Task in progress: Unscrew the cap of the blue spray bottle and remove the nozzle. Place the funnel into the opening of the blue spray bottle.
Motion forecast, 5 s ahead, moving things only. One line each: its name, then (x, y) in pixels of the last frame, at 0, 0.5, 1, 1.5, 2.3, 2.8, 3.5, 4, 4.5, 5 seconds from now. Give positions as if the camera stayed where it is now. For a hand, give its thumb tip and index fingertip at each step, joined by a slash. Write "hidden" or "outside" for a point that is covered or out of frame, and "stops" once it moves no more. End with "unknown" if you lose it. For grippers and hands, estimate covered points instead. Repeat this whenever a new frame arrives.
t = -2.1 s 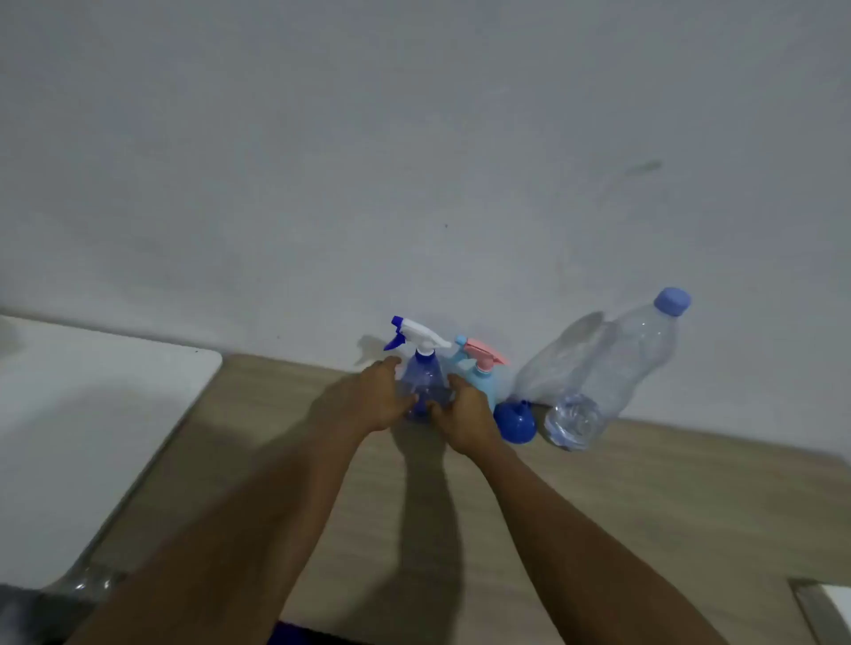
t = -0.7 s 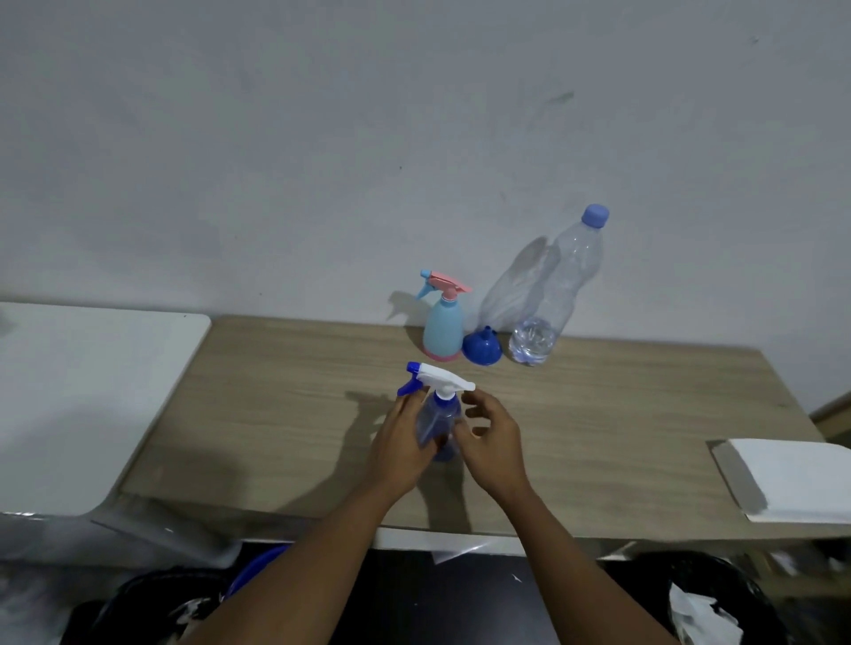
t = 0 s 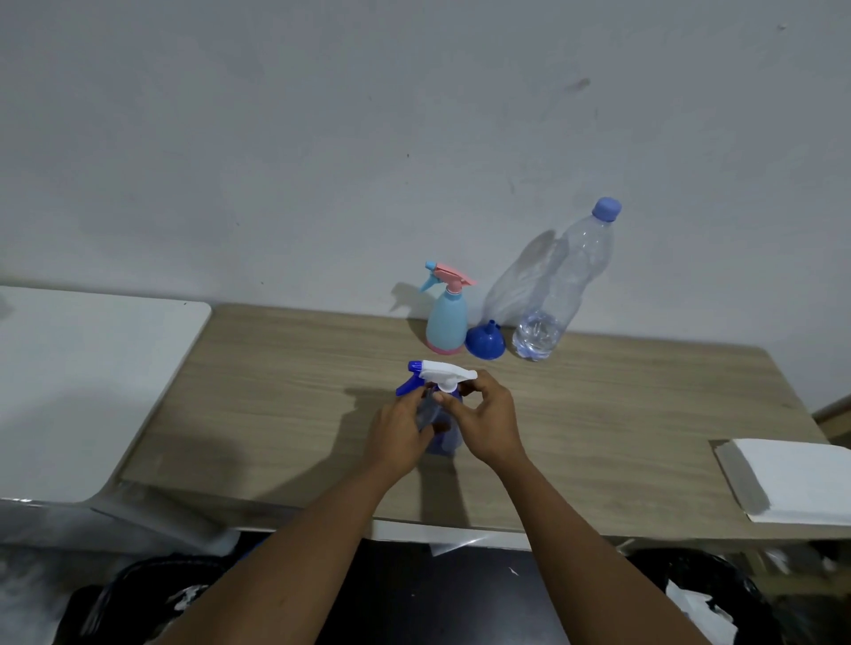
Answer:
white and blue spray nozzle: (441, 375) (443, 377) (443, 376) (443, 375) (441, 374) (537, 260) (490, 413) (485, 420) stops
blue plastic funnel: (485, 340) (485, 340) (485, 340) (485, 340) (485, 340) (485, 340) (485, 340) (485, 340) (484, 337) (494, 374)
right hand: (438, 394)/(449, 378) (448, 400)/(451, 381) (440, 397)/(453, 380) (440, 403)/(456, 380) (442, 394)/(450, 378) (528, 293)/(525, 288) (503, 420)/(509, 428) (497, 361)/(515, 354) (471, 348)/(494, 340) (480, 393)/(509, 372)

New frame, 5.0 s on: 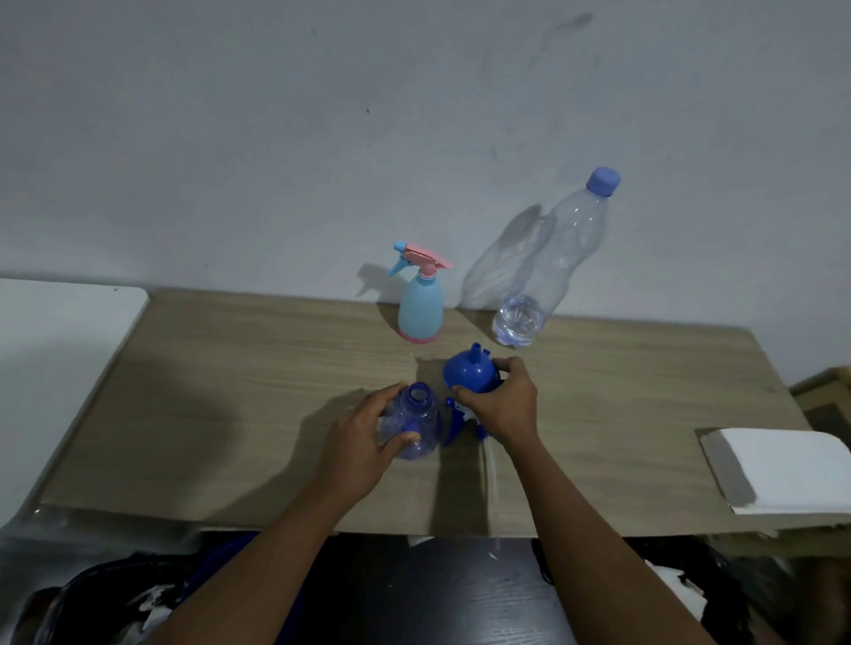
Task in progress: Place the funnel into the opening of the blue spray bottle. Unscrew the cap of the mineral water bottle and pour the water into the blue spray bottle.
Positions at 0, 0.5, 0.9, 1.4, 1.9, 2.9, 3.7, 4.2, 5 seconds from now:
translucent blue spray bottle body: (414, 422) (415, 425) (415, 427) (416, 426) (413, 429) (414, 434) (427, 433) stops
blue plastic funnel: (472, 370) (484, 385) (479, 381) (470, 394) (451, 381) (422, 382) stops
clear mineral water bottle: (555, 261) (555, 261) (555, 261) (555, 261) (555, 261) (555, 261) (555, 261) (560, 261) (608, 379)
light blue bottle cap: (604, 181) (604, 181) (604, 181) (604, 181) (604, 181) (604, 181) (604, 181) (605, 182) (681, 307)
left hand: (414, 437)/(402, 384) (419, 438)/(404, 386) (415, 439)/(405, 386) (406, 439)/(407, 391) (411, 435)/(404, 388) (413, 442)/(401, 397) (566, 416)/(538, 389) (583, 251)/(547, 219) (637, 387)/(597, 326)
right hand: (456, 392)/(488, 367) (481, 398)/(489, 379) (474, 396)/(476, 385) (460, 404)/(481, 382) (414, 417)/(457, 325) (418, 401)/(466, 318) (579, 355)/(595, 331) (596, 248)/(593, 227) (698, 360)/(660, 339)

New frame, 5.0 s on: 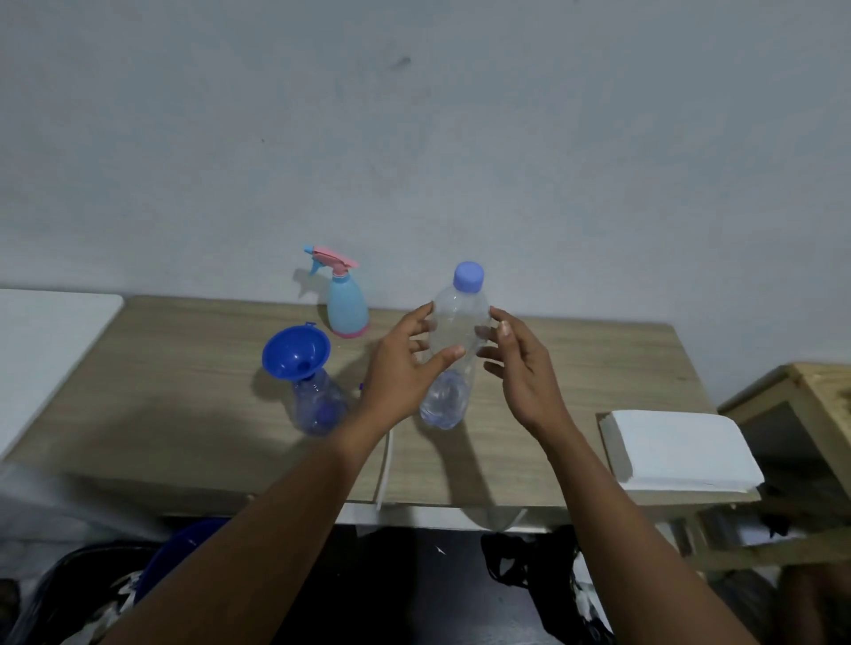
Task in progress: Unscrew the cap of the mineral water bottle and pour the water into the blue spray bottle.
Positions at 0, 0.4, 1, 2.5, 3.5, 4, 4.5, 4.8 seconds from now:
translucent blue spray bottle body: (316, 402) (316, 402) (316, 402) (316, 402) (316, 402) (316, 402) (308, 408) (297, 410)
clear mineral water bottle: (455, 350) (454, 351) (453, 351) (454, 350) (452, 351) (452, 350) (423, 361) (402, 379)
light blue bottle cap: (468, 277) (472, 271) (470, 273) (494, 432) (477, 452) stops
left hand: (461, 351)/(435, 302) (490, 335)/(448, 275) (484, 336)/(451, 281) (485, 339)/(446, 279) (487, 340)/(448, 281) (346, 349)/(281, 300) (324, 376)/(269, 323) (318, 381)/(279, 338)
right hand: (503, 324)/(487, 311) (460, 270)/(478, 259) (455, 281)/(465, 241) (486, 436)/(493, 419) (440, 357)/(475, 306) (430, 350)/(472, 303) (382, 356)/(421, 285) (354, 374)/(388, 302)

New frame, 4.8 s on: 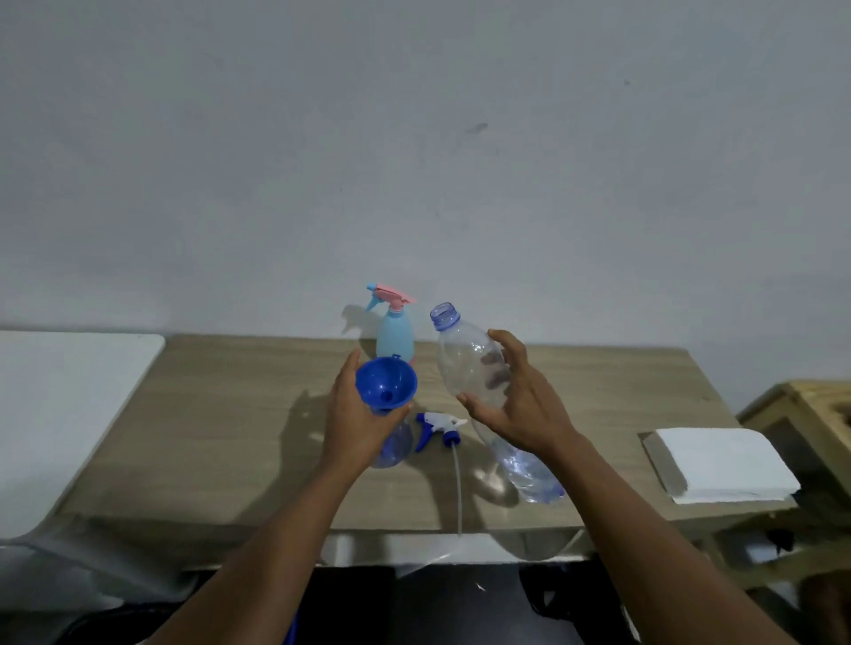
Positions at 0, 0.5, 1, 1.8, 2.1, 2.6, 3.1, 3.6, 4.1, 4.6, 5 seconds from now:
clear mineral water bottle: (493, 403) (488, 408) (518, 396) (537, 393) (538, 394) (509, 407) (531, 370) (527, 366) (528, 357) stops
left hand: (412, 408)/(381, 368) (412, 414)/(359, 342) (413, 405)/(353, 335) (411, 407)/(351, 336) (410, 407)/(351, 336) (415, 414)/(355, 340) (417, 416)/(354, 340) (417, 418)/(355, 341) (419, 418)/(358, 342) (417, 426)/(353, 350) (408, 441)/(391, 407)
right hand: (459, 399)/(489, 331) (454, 410)/(451, 335) (465, 406)/(443, 338) (474, 402)/(441, 340) (477, 404)/(444, 341) (469, 403)/(469, 326) (520, 360)/(569, 313) (520, 359)/(571, 319) (494, 398)/(499, 378) (456, 415)/(457, 398) (419, 402)/(437, 374)

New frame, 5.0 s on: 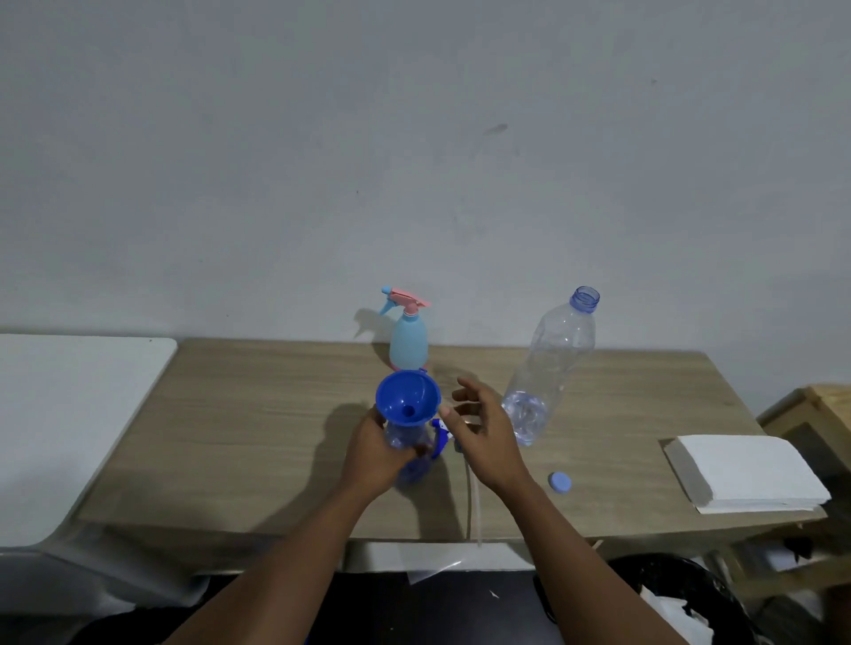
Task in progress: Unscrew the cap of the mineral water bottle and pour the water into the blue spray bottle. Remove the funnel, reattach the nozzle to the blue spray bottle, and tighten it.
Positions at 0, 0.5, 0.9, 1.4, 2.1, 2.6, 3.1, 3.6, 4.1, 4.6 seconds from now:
white and blue spray nozzle: (441, 431) (441, 431) (441, 431) (441, 431) (448, 424) (443, 292) (399, 372) (396, 397) (400, 390) (410, 393)
blue plastic funnel: (408, 398) (409, 387) (489, 420) (493, 468) (481, 468) stops
left hand: (427, 449)/(409, 415) (422, 442)/(411, 417) (426, 446)/(409, 409) (421, 449)/(407, 410) (423, 448)/(405, 408) (425, 443)/(411, 409) (422, 445)/(404, 410) (409, 442)/(402, 412) stops
right hand: (439, 410)/(456, 381) (395, 418)/(435, 357) (471, 442)/(509, 389) (491, 498)/(495, 449) (455, 435)/(449, 435) (447, 327)/(469, 318) (407, 400)/(433, 383) (402, 421)/(430, 404) (398, 423)/(408, 399) (399, 433)/(416, 411)

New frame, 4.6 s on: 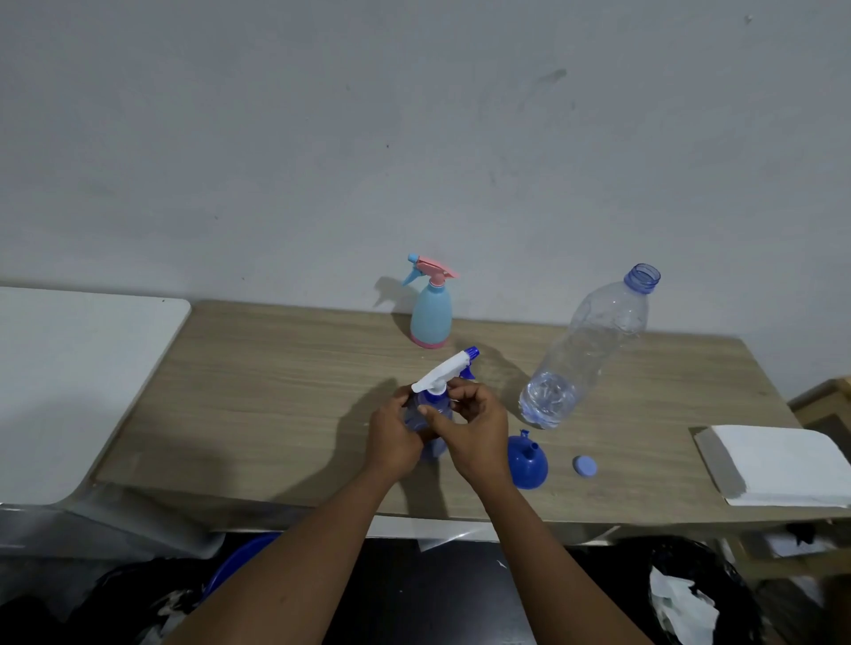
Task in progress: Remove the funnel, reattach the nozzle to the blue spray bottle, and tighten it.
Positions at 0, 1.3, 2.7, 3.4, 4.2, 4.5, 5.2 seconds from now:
translucent blue spray bottle body: (428, 423) (424, 421) (421, 424) (473, 491) (485, 494) (445, 432) (357, 306)
white and blue spray nozzle: (444, 372) (442, 373) (447, 369) (412, 397) (428, 392) (422, 330) (347, 256)
left hand: (433, 425)/(428, 394) (438, 428)/(429, 396) (441, 443)/(421, 404) (374, 496)/(316, 419) (376, 503)/(318, 419) (369, 471)/(318, 413) (357, 491)/(316, 411)
right hand: (426, 412)/(445, 390) (422, 394)/(425, 384) (422, 386)/(449, 351) (407, 385)/(420, 431) (423, 384)/(443, 424) (421, 338)/(433, 348) (353, 268)/(361, 266)

